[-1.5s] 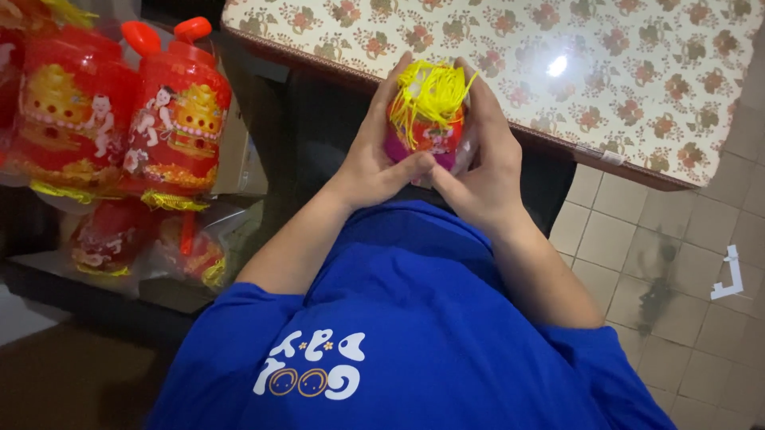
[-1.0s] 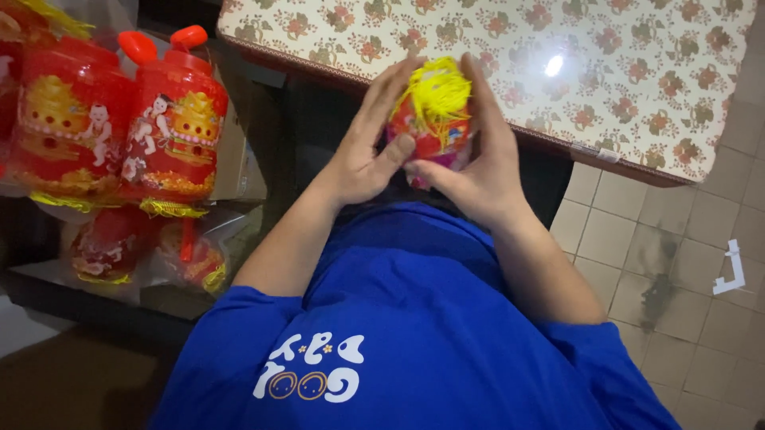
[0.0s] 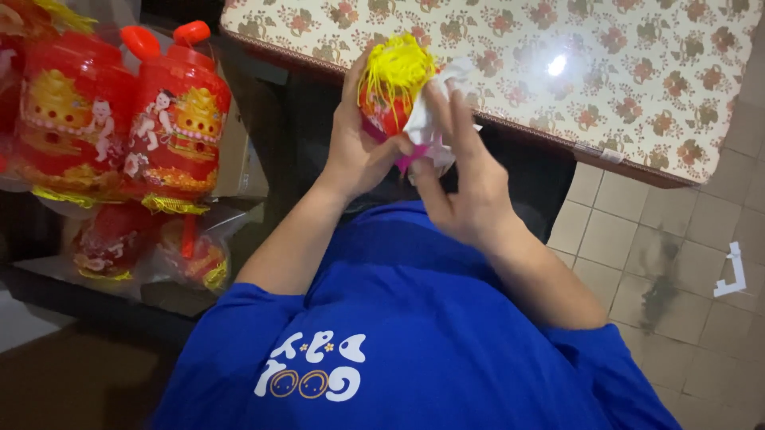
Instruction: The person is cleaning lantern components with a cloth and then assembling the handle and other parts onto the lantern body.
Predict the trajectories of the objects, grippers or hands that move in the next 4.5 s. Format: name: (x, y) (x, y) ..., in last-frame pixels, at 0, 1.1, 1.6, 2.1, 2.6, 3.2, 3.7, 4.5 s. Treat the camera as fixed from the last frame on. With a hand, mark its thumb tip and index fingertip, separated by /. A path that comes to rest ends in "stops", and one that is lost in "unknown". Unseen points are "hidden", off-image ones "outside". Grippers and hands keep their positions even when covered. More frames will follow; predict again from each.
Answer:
round red lantern with pink roof: (394, 98) (416, 131) (398, 118) (410, 119) (417, 117) (429, 80) outside outside
white wiping cloth: (436, 105) (454, 149) (448, 112) (458, 113) (473, 85) (449, 98) (507, 5) (478, 14)
left hand: (400, 150)/(378, 48) (415, 179)/(399, 82) (374, 148)/(376, 58) (364, 120)/(393, 66) (427, 164)/(398, 55) (450, 127)/(419, 30) (446, 33)/outside outside
right hand: (418, 157)/(460, 98) (479, 96)/(468, 34) (438, 134)/(438, 72) (441, 133)/(439, 83) (469, 101)/(476, 75) (457, 113)/(450, 110) (532, 21)/outside (432, 89)/(424, 46)

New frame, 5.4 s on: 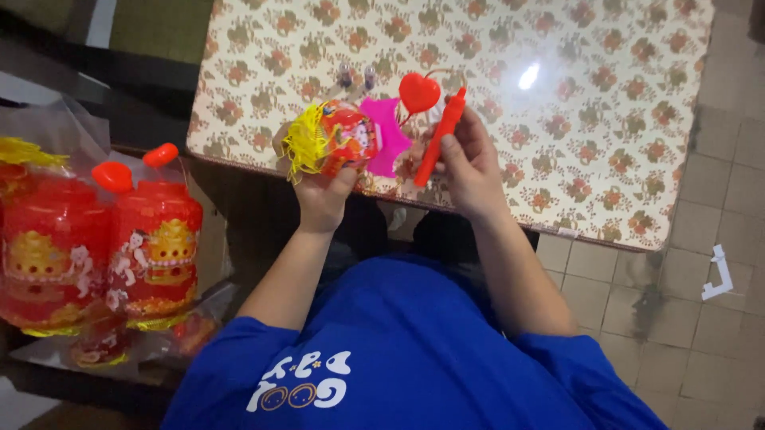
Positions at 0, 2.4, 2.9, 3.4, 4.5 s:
round red lantern with pink roof: (347, 137) (69, 277) (63, 250) (62, 253) (94, 262)
right hand: (446, 137)/(450, 103) (44, 259)/(55, 251) (94, 242)/(110, 220) (117, 253)/(104, 215) (166, 250)/(134, 195)

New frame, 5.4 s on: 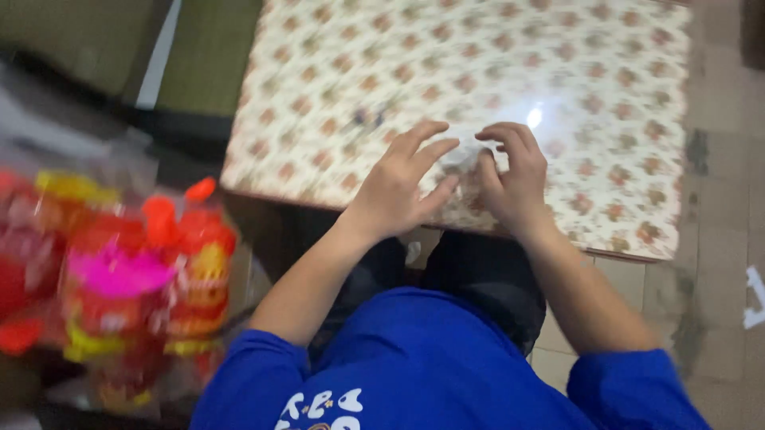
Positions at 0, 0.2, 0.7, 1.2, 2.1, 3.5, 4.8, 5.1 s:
tall red cylindrical lantern: hidden hidden outside outside (479, 74) (470, 99) (298, 172) (291, 136)
red lantern handle tube: hidden hidden hidden hidden (500, 116) (523, 115) (456, 177) (456, 185)
left hand: (452, 179)/(455, 139) (494, 130)/(490, 105) (485, 100)/(478, 77) (474, 65)/(457, 45) (506, 110)/(449, 51) (464, 121)/(472, 88) (307, 210)/(303, 172) (293, 154)/(267, 134)
right hand: (486, 150)/(477, 137) (498, 132)/(494, 111) (488, 33)/outside outside (472, 179)/(481, 148) (482, 168)/(515, 111) (477, 181)/(467, 171) (473, 195)/(466, 179)

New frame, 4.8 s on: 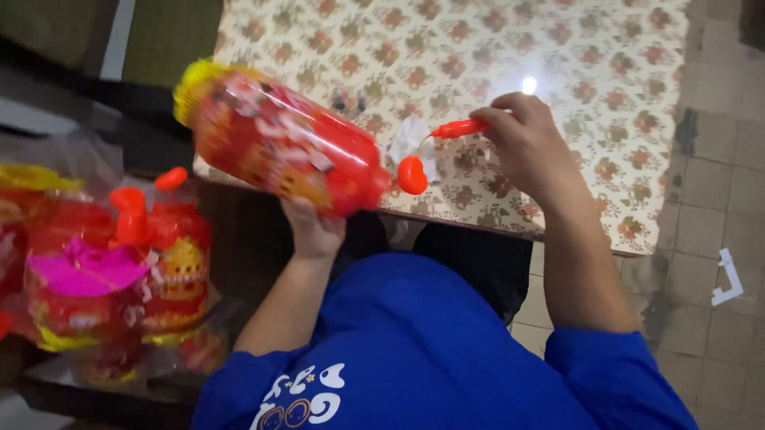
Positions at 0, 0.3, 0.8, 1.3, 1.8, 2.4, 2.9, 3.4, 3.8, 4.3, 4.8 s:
tall red cylindrical lantern: (285, 141) (264, 106) (446, 69) (478, 72) (480, 40) stops
red lantern handle tube: (461, 128) (462, 138) (513, 179) (469, 191) (427, 174) (397, 160) (401, 153) (405, 160) stops
left hand: (297, 184)/(288, 142) (271, 123)/(240, 102) (450, 58)/(416, 39) (431, 104)/(391, 73) (430, 212)/(417, 173) (400, 168)/(400, 147) (410, 162)/(416, 150) (409, 169)/(410, 148) stops
right hand: (485, 130)/(473, 120) (482, 147)/(473, 130) (517, 192)/(507, 179) (473, 201)/(467, 181) (423, 192)/(424, 173) (424, 130)/(423, 149) (423, 137)/(419, 144) (430, 140)/(428, 149) (426, 140)/(421, 154) (422, 148)/(416, 144) (421, 151)/(417, 142)

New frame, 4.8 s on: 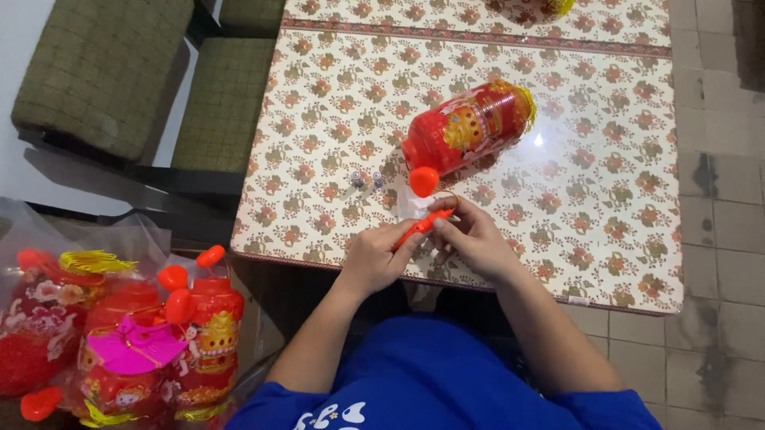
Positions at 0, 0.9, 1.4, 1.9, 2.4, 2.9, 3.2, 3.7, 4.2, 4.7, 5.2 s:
left hand: (422, 237)/(426, 225) (422, 236)/(423, 222) (424, 238)/(424, 222) (416, 235)/(420, 245) (420, 237)/(422, 234) (413, 227)/(413, 250) (411, 225)/(417, 239) (412, 228)/(412, 217) (420, 233)/(409, 206) (418, 233)/(418, 234) (410, 234)/(403, 235)
right hand: (435, 222)/(430, 213) (434, 223)/(434, 204) (429, 223)/(436, 200) (433, 227)/(441, 194) (434, 222)/(438, 193) (435, 222)/(436, 206) (437, 220)/(440, 204) (435, 216)/(432, 205) stops

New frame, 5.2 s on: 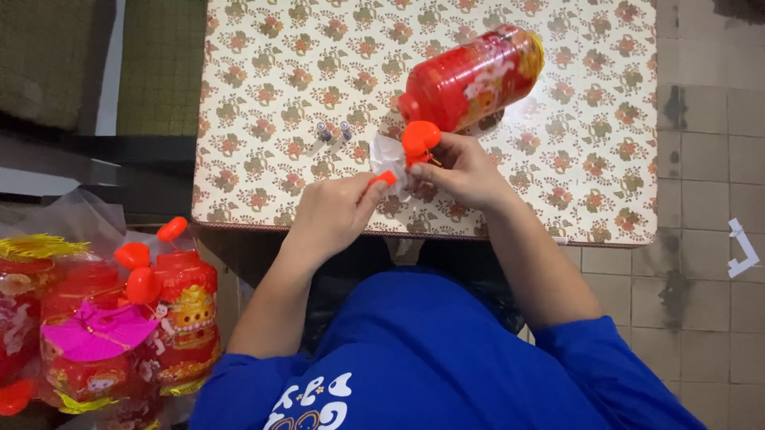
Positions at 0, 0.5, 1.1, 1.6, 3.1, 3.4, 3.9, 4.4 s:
red lantern handle tube: (382, 182) (370, 175) (339, 180) (258, 156) (346, 165) (341, 164) (348, 155) (358, 150)
blue and white battery: (324, 133) (324, 133) (324, 133) (324, 133) (367, 143) (378, 128) (404, 117) (379, 140)
blue and white battery: (347, 131) (347, 131) (347, 131) (347, 131) (396, 148) (405, 148) (418, 148) (402, 163)
left hand: (385, 185)/(377, 188) (383, 178)/(370, 162) (355, 176)/(341, 161) (266, 162)/(267, 151) (364, 166)/(361, 148) (359, 171)/(351, 146) (361, 160)/(358, 134) (373, 156)/(370, 126)
right hand: (407, 170)/(405, 157) (426, 134)/(429, 126) (465, 143)/(472, 97) (375, 140)/(362, 90) (360, 152)/(358, 145) (378, 132)/(380, 132) (397, 121)/(390, 107) (370, 145)/(369, 129)

